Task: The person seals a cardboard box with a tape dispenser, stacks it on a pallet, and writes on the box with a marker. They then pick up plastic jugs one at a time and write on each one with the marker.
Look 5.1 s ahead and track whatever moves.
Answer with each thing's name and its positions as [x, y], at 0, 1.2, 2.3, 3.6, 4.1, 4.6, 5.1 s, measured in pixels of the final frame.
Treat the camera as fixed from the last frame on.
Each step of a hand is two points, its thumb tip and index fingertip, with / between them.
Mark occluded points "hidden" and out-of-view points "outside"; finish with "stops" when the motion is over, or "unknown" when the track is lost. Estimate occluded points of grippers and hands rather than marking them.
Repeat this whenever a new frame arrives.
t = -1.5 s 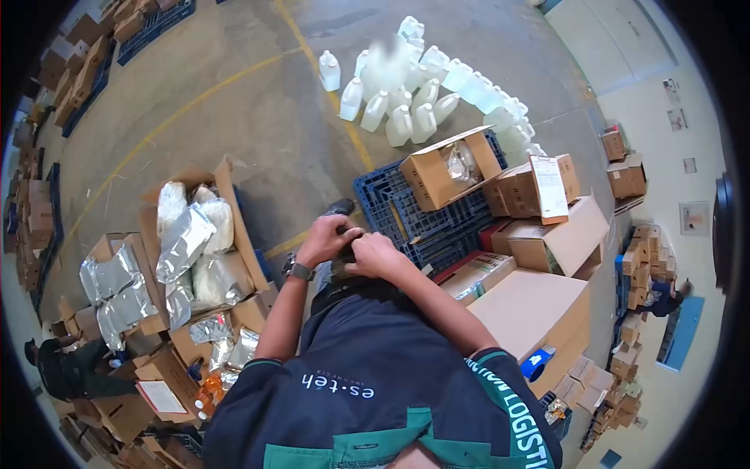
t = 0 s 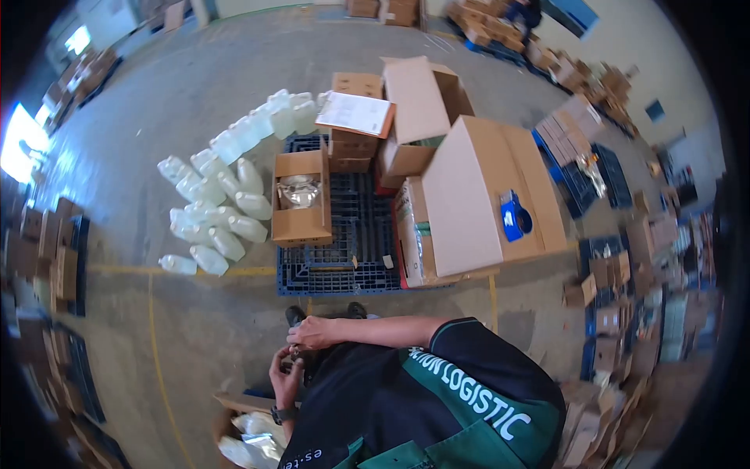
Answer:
brown cardboard box with round handling symbols: [301, 196] [301, 196] [298, 185] [293, 163] [293, 163] [293, 167] [300, 191]
blue tape dispenser: [514, 218] [512, 212] [306, 192] [300, 191] [298, 149] [297, 171] [300, 246]
white marker pen: hidden hidden [276, 175] hidden hidden [287, 155] [285, 220]
left hand: [293, 355]/[291, 353] [202, 288]/[201, 292] [293, 177]/[302, 170] [297, 175]/[300, 175] [299, 144]/[299, 144] [308, 151]/[305, 154] [292, 236]/[304, 231]
right hand: [295, 350]/[298, 341] [511, 219]/[522, 218] [298, 196]/[307, 194] [292, 192]/[309, 194] [295, 155]/[305, 149] [293, 176]/[304, 171] [293, 256]/[306, 247]

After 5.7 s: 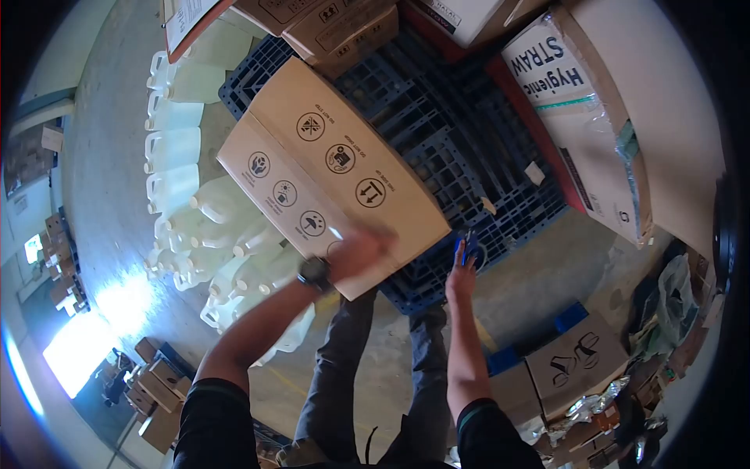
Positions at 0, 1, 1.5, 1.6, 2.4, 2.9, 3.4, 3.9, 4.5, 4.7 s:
brown cardboard box with round handling symbols: [328, 178] [347, 268] hidden hidden hidden hidden hidden hidden hidden hidden
left hand: [382, 246]/[380, 241] [215, 191]/[217, 227] [465, 439]/[495, 390] [624, 399]/[628, 356] unknown
right hand: [449, 266]/[465, 245] [471, 291]/[449, 293] unknown

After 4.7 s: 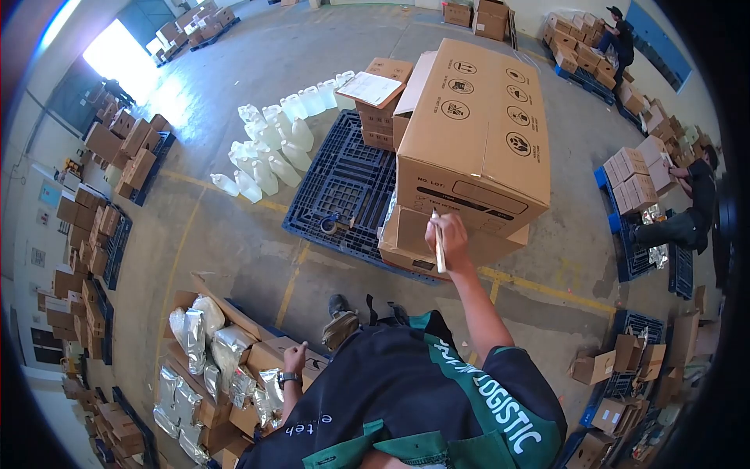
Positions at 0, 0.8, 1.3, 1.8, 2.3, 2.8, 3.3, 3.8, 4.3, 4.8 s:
white marker pen: [438, 242] [493, 256] [419, 286] [389, 280] [328, 287] [282, 253] [306, 244] [247, 170] [232, 138] [247, 139]
left hand: [305, 342]/[303, 355] [360, 314]/[350, 311] [392, 301]/[379, 266] [370, 307]/[361, 272] [329, 309]/[316, 286] [261, 286]/[257, 281] [248, 275]/[248, 281] [222, 191]/[221, 170] [218, 148]/[226, 130] [233, 140]/[246, 133]
right hand: [432, 223]/[437, 218] [490, 237]/[496, 233] [396, 286]/[396, 286] [368, 290]/[372, 294] [311, 299]/[321, 302] [270, 249]/[273, 262] [296, 239]/[297, 247] [240, 169]/[239, 173] [224, 139]/[224, 142] [239, 137]/[239, 140]

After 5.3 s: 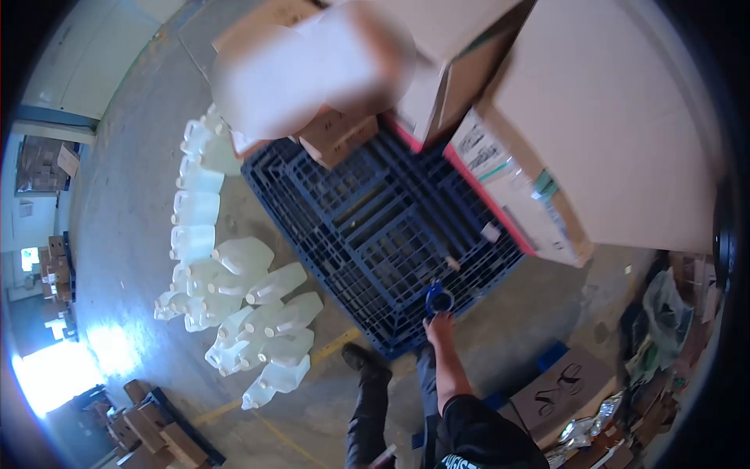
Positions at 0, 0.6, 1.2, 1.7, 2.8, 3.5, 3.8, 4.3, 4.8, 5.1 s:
blue tape dispenser: [438, 300] [386, 191] [287, 63] stops
white marker pen: [384, 456] [365, 461] [253, 368] [351, 339] [440, 333] [435, 324] [433, 325] [437, 322] [473, 371] [467, 368]
translucent white plastic jug: [293, 314] [293, 314] [293, 314] [293, 314] [397, 328] [399, 317] [398, 316] [397, 314] [476, 273] [517, 249]
left hand: [359, 450]/[355, 450] [340, 445]/[338, 445] [262, 384]/[259, 385] [305, 377]/[301, 365] [396, 345]/[396, 342] [405, 334]/[405, 330] [404, 333]/[405, 330] [406, 330]/[408, 328] [495, 289]/[501, 285] [541, 261]/[541, 259]
right hand: [424, 321]/[439, 315] [373, 227]/[383, 210] [247, 253]/[252, 248] [349, 330]/[357, 328] [436, 331]/[432, 328] [426, 324]/[420, 320] [427, 323]/[422, 319] [432, 321]/[427, 316] [470, 365]/[470, 361] [465, 363]/[465, 359]

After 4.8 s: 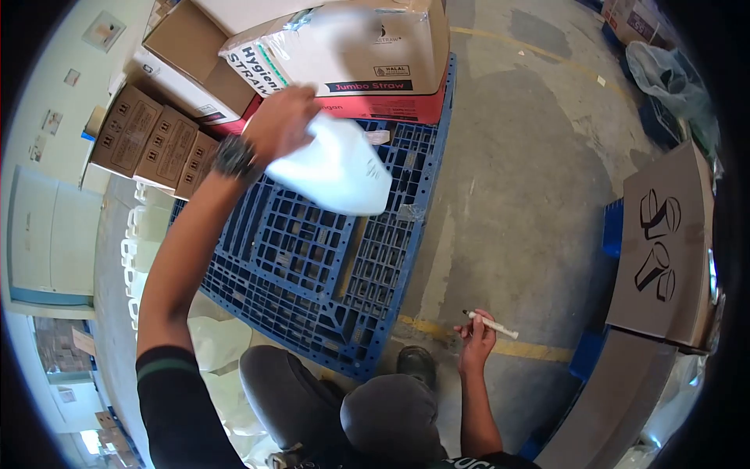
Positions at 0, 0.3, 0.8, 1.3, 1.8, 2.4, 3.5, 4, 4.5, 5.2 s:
white marker pen: [491, 324] [480, 327] [455, 308] [399, 328] [429, 321] [474, 206] [447, 181] [449, 186] [407, 202] [392, 309]
translucent white plastic jug: [332, 164] [391, 113] [390, 104] stops
translucent white plastic jug: [202, 346] [202, 346] [202, 346] [224, 349] [238, 302] [380, 162] [370, 161] [370, 145] stops
left hand: [307, 132]/[307, 118] [390, 73]/[388, 72] [224, 295]/[212, 285] [203, 361]/[191, 355] [196, 293]/[190, 285] [373, 127]/[373, 119] [369, 136]/[368, 127] [374, 144]/[366, 116] [366, 188]/[345, 171] [245, 434]/[242, 426]
right hand: [476, 316]/[472, 311] [469, 319]/[467, 314] [438, 301]/[440, 295] [381, 325]/[381, 319] [409, 314]/[408, 304] [456, 193]/[452, 189] [424, 173]/[419, 174] [429, 175]/[427, 171] [386, 192]/[412, 185] [373, 298]/[382, 284]

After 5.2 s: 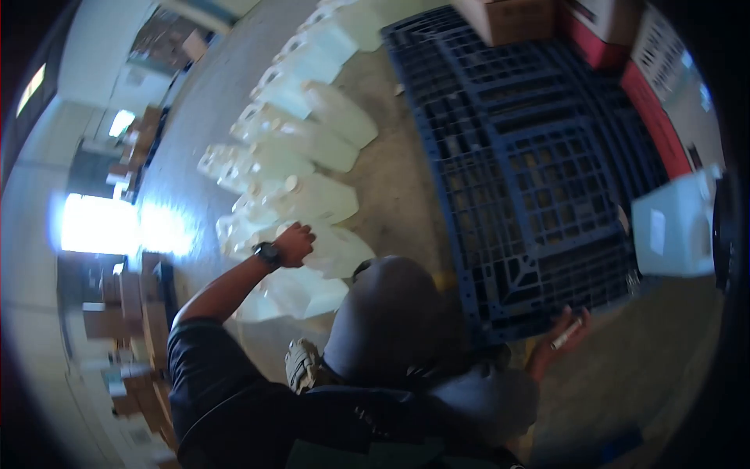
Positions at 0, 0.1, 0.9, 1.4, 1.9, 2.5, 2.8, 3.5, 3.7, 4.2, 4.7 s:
white marker pen: [567, 334] [560, 336] [621, 357] [642, 333] [634, 331] [627, 340] [589, 384] [581, 340] [588, 385] [598, 389] [619, 350]
translucent white plastic jug: [332, 250] [333, 247] [637, 242] [649, 252] [645, 250] [651, 256] [653, 248] stops
translucent white plastic jug: [305, 293] [305, 293] [305, 293] [305, 293] [305, 293] [305, 293] [305, 293] [308, 276] [380, 267] [651, 347] [664, 361]
left hand: [298, 262]/[304, 252] [308, 251]/[312, 241] [666, 259]/[672, 249] [685, 272]/[690, 265] [684, 271]/[689, 267] [686, 282]/[700, 278] [429, 188]/[437, 167] [290, 284]/[290, 274] [319, 271]/[317, 261] [626, 292]/[638, 286] [648, 311]/[656, 309]
right hand: [570, 310]/[583, 309] [566, 312]/[579, 308] [637, 334]/[641, 326] [649, 312]/[647, 304] [641, 312]/[638, 304] [634, 321]/[635, 315] [596, 365]/[595, 356] [574, 318]/[576, 311] [589, 360]/[590, 349] [606, 370]/[609, 360] [624, 333]/[621, 325]

